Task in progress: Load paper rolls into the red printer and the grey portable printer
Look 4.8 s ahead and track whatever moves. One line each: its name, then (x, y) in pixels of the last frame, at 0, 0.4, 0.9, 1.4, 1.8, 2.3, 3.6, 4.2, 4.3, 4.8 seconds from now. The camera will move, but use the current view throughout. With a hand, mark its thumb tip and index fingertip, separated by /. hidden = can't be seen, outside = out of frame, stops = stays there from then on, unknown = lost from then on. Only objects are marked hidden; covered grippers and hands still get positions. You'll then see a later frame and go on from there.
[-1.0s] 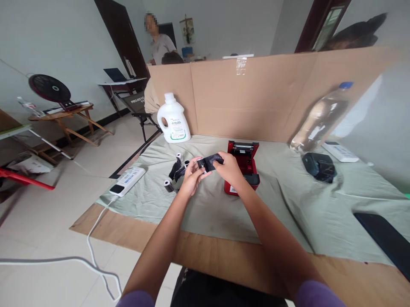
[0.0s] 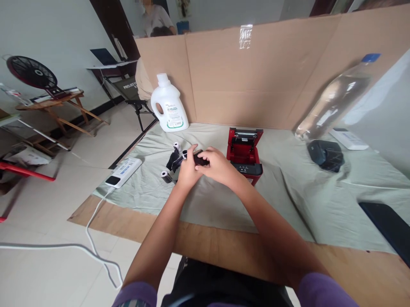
black paper roll with white ends: (199, 159) (197, 159) (203, 154) (150, 155) (154, 160) stops
white paper roll with black tail: (177, 148) (177, 148) (177, 148) (177, 148) (177, 148) (177, 148) (232, 140) (247, 149) (247, 147) (239, 145)
left hand: (206, 167)/(199, 146) (206, 162)/(198, 158) (204, 162)/(202, 157) (156, 155)/(152, 152) (161, 162)/(156, 160) (163, 152)/(140, 144) (225, 134)/(225, 133) (240, 165)/(236, 158) (236, 162)/(233, 158) (239, 146)/(238, 148)
right hand: (199, 166)/(198, 164) (204, 159)/(199, 154) (209, 156)/(204, 148) (189, 177)/(185, 165) (192, 180)/(189, 170) (192, 178)/(193, 169) (241, 142)/(236, 136) (252, 150)/(252, 150) (253, 150)/(253, 147) (241, 151)/(234, 144)

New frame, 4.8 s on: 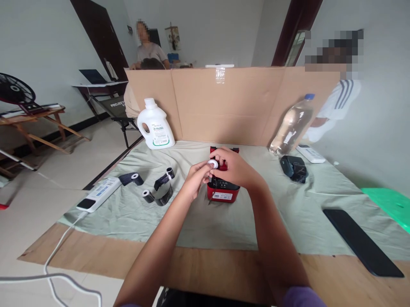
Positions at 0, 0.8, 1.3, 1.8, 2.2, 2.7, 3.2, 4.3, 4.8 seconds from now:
red printer with black lid: (223, 184) (223, 184) (223, 184) (224, 177) (222, 181) (225, 182) (224, 178) (221, 180) (167, 144)
white paper roll with black tail: (213, 165) (223, 171) (221, 175) (223, 180) hidden hidden hidden hidden hidden
left hand: (215, 165)/(215, 166) (223, 191)/(215, 178) (221, 196)/(223, 183) (217, 191)/(223, 186) (218, 193)/(225, 188) (209, 176)/(208, 172) (210, 176)/(213, 168) (212, 177)/(216, 175) (158, 141)/(162, 142)
right hand: (216, 170)/(211, 163) (229, 172)/(222, 170) (226, 174)/(221, 172) (237, 149)/(237, 152) (237, 173)/(235, 162) (236, 177)/(237, 162) (236, 178)/(236, 161) (226, 200)/(237, 173) (169, 156)/(176, 135)

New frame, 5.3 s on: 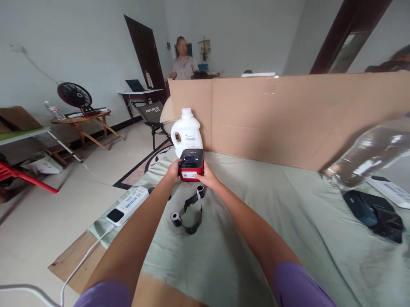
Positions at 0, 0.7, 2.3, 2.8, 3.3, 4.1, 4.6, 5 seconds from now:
grey portable printer: (373, 214) (375, 213) (263, 213) (262, 213) (262, 213) (262, 209) stops
left hand: (183, 160)/(185, 161) (280, 271)/(283, 246) (254, 204)/(251, 203) (253, 204)/(250, 208) unknown
right hand: (193, 175)/(199, 156) (384, 220)/outside (284, 205)/(278, 197) stops

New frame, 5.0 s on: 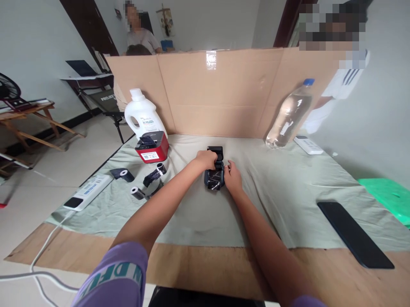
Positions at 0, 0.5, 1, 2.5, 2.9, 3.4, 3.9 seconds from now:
black paper roll with white ends: (216, 165) (216, 164) (203, 163) (105, 181) (116, 179) (122, 181) (128, 181)
left hand: (214, 170)/(215, 165) (213, 170)/(214, 165) (201, 168)/(200, 161) (117, 178)/(114, 181) (127, 179)/(116, 172) (129, 185)/(118, 172) (125, 188)/(116, 177)
right hand: (227, 166)/(227, 160) (227, 166)/(227, 161) (221, 160)/(216, 161) (196, 182)/(192, 183) (194, 184)/(190, 185) stops

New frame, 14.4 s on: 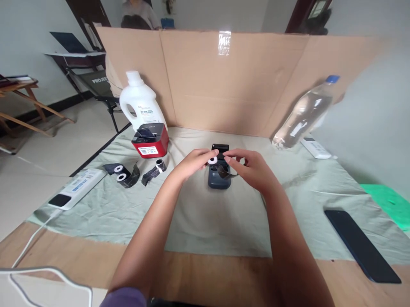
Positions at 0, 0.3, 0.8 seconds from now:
right hand: (229, 159)/(222, 158) (223, 161)/(217, 160) (220, 162)/(220, 158)

